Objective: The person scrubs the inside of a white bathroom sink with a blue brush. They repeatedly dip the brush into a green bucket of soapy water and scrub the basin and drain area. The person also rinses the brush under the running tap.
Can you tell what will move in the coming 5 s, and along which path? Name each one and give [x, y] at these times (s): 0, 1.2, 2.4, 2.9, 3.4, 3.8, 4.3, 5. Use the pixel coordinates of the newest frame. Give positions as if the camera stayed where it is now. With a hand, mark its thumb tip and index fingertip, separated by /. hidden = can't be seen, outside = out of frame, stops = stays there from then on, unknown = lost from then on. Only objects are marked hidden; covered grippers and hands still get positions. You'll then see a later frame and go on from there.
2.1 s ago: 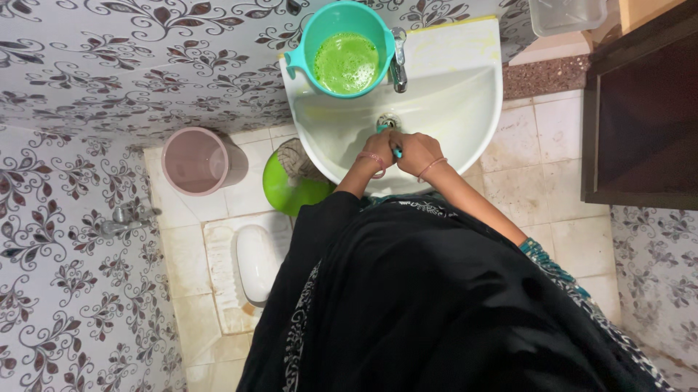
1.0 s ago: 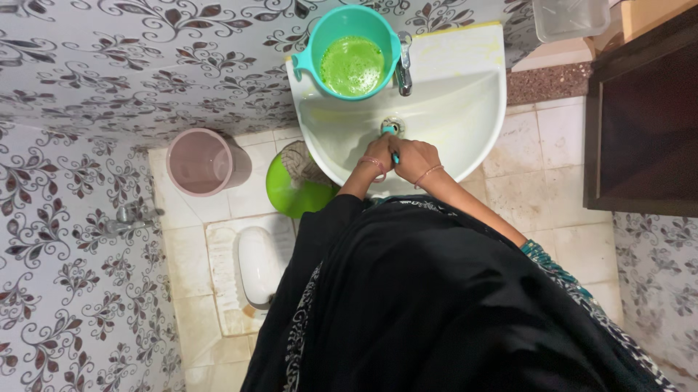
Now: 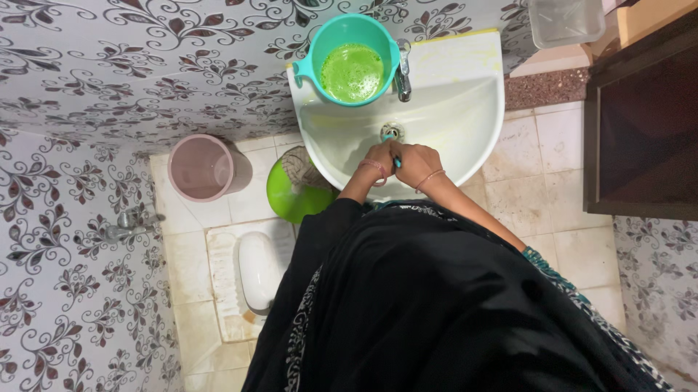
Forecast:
blue scrub brush: [393, 149] [390, 150] [390, 153] [390, 153] [391, 154] [394, 159] [381, 157] [362, 136]
left hand: [399, 159]/[394, 146] [396, 158]/[389, 147] [396, 165]/[392, 152] [396, 162]/[390, 151] [395, 163]/[390, 151] [397, 172]/[393, 163] [386, 165]/[386, 161] [370, 144]/[373, 139]
right hand: [396, 161]/[393, 154] [396, 164]/[394, 157] [395, 167]/[392, 160] [395, 167]/[390, 159] [396, 166]/[391, 159] [398, 166]/[396, 161] [406, 160]/[402, 154] [389, 143]/[390, 136]

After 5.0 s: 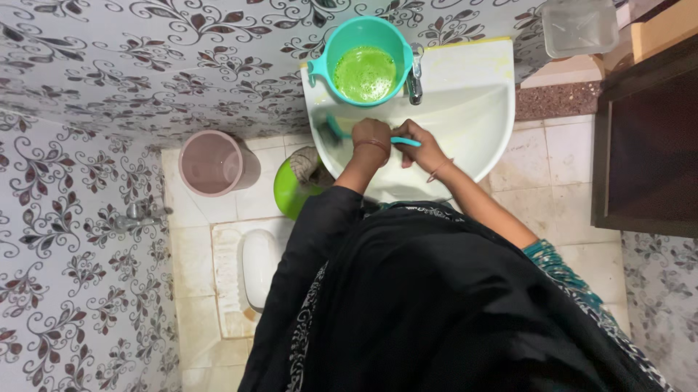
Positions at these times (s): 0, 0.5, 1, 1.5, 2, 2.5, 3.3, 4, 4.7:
blue scrub brush: [371, 137] [406, 147] [376, 136] [446, 142] [439, 145] [436, 146] [447, 149] [414, 147] [402, 149]
left hand: [378, 146]/[381, 141] [410, 146]/[411, 142] [386, 147]/[385, 141] [452, 159]/[433, 157] [447, 151]/[439, 142] [444, 163]/[438, 156] [483, 169]/[468, 130] [459, 146]/[455, 125] [444, 153]/[449, 134]
right hand: [397, 144]/[398, 138] [402, 154]/[400, 152] [400, 158]/[391, 158] [451, 131]/[447, 135] [446, 148]/[443, 145] [447, 158]/[446, 151] [444, 149]/[446, 149] [426, 141]/[423, 134] [424, 154]/[422, 143]

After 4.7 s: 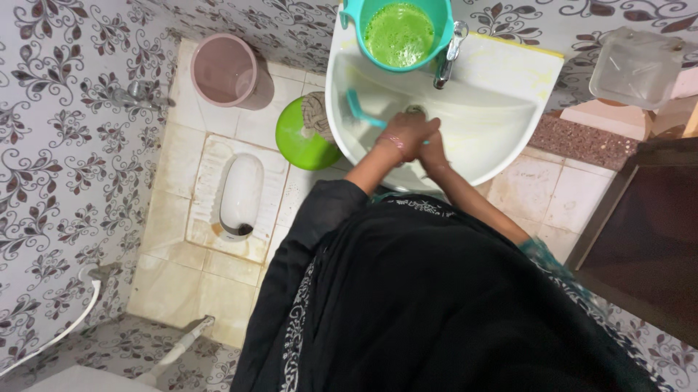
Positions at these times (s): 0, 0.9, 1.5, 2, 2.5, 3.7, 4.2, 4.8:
blue scrub brush: [385, 124] [380, 115] [404, 123] [415, 124] [418, 123] [419, 145] [422, 147] [424, 139]
left hand: [420, 143]/[433, 127] [420, 134]/[429, 121] [431, 147]/[439, 121] [429, 148]/[437, 125] [426, 142]/[438, 120] [428, 164]/[437, 138] [429, 169]/[442, 143] [431, 157]/[440, 135]
right hand: [406, 139]/[411, 128] [407, 130]/[408, 121] [420, 140]/[421, 138] [417, 139]/[424, 139] [417, 135]/[424, 133] [422, 158]/[427, 156] [427, 157]/[433, 156] [425, 154]/[430, 146]

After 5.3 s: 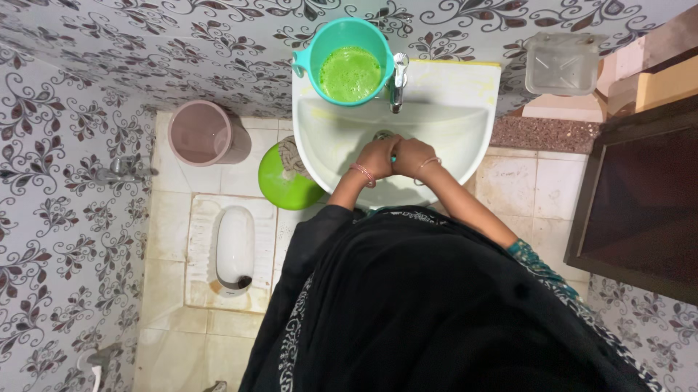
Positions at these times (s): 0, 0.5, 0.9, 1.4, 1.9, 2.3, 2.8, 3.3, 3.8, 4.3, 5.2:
left hand: [401, 166]/[402, 143] [405, 167]/[405, 146] [405, 176]/[402, 152] [401, 177]/[401, 155] [400, 179]/[407, 157] [400, 180]/[405, 157] [398, 181]/[403, 155] [400, 179]/[403, 155] [399, 182]/[404, 156] [399, 182]/[405, 154] [397, 174]/[401, 146]
right hand: [390, 167]/[396, 156] [390, 168]/[398, 158] [394, 169]/[399, 162] [391, 172]/[397, 164] [398, 176]/[405, 169] [391, 178]/[401, 171] [388, 177]/[399, 170] [389, 177]/[402, 164] [392, 181]/[401, 172] [392, 179]/[400, 170] [386, 171]/[395, 165]

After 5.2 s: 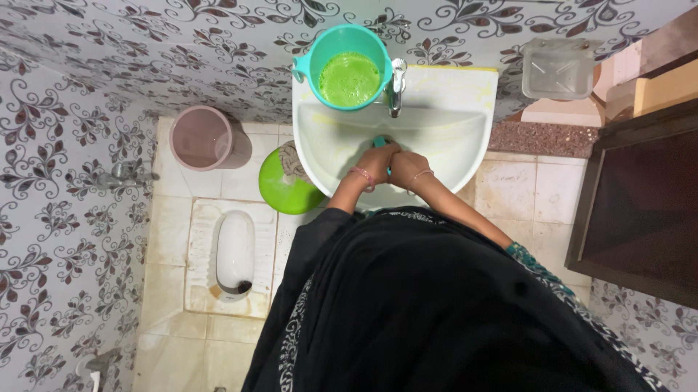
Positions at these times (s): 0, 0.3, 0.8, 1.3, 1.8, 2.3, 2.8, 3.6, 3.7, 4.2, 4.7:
blue scrub brush: [384, 155] [389, 167] [394, 168] [392, 167] [394, 169] [393, 168] [392, 169] [385, 160] [386, 170] stops
left hand: [396, 179]/[400, 152] [400, 188]/[402, 163] [406, 187]/[407, 163] [403, 187]/[405, 162] [401, 187]/[407, 162] [405, 191]/[405, 166] [403, 196]/[404, 169] [394, 181]/[398, 161] [393, 187]/[399, 165] [397, 194]/[402, 165] [396, 195]/[404, 165]
right hand: [385, 177]/[394, 170] [394, 184]/[400, 177] [398, 183]/[406, 176] [394, 183]/[403, 176] [395, 184]/[406, 177] [398, 183]/[402, 179] [398, 190]/[403, 183] [381, 184]/[393, 179] [386, 187]/[396, 182] stops

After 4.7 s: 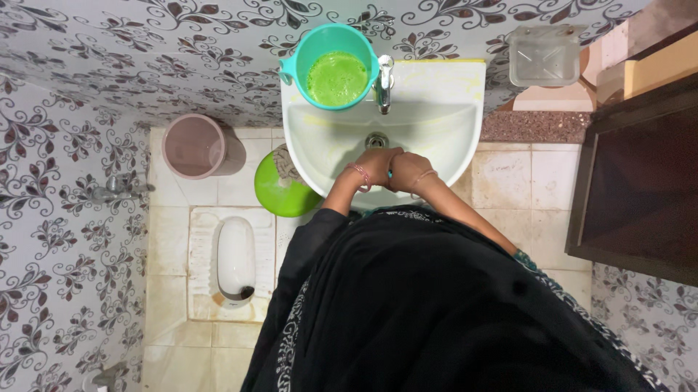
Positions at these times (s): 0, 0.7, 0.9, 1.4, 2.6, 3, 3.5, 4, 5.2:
blue scrub brush: [386, 164] [382, 160] [379, 153] [380, 152] [345, 143] [418, 144] [394, 151] [383, 161] [391, 157]
left hand: [394, 190]/[400, 159] [395, 185]/[396, 154] [389, 174]/[392, 150] [391, 172]/[396, 149] [369, 157]/[373, 147] [416, 156]/[418, 141] [395, 162]/[394, 151] [382, 163]/[382, 147] [414, 176]/[412, 143]
right hand: [387, 184]/[398, 175] [386, 177]/[393, 172] [378, 175]/[385, 171] [382, 174]/[389, 168] [373, 168]/[366, 155] [409, 160]/[409, 158] [387, 167]/[389, 166] [374, 166]/[378, 166] [396, 155]/[403, 171]

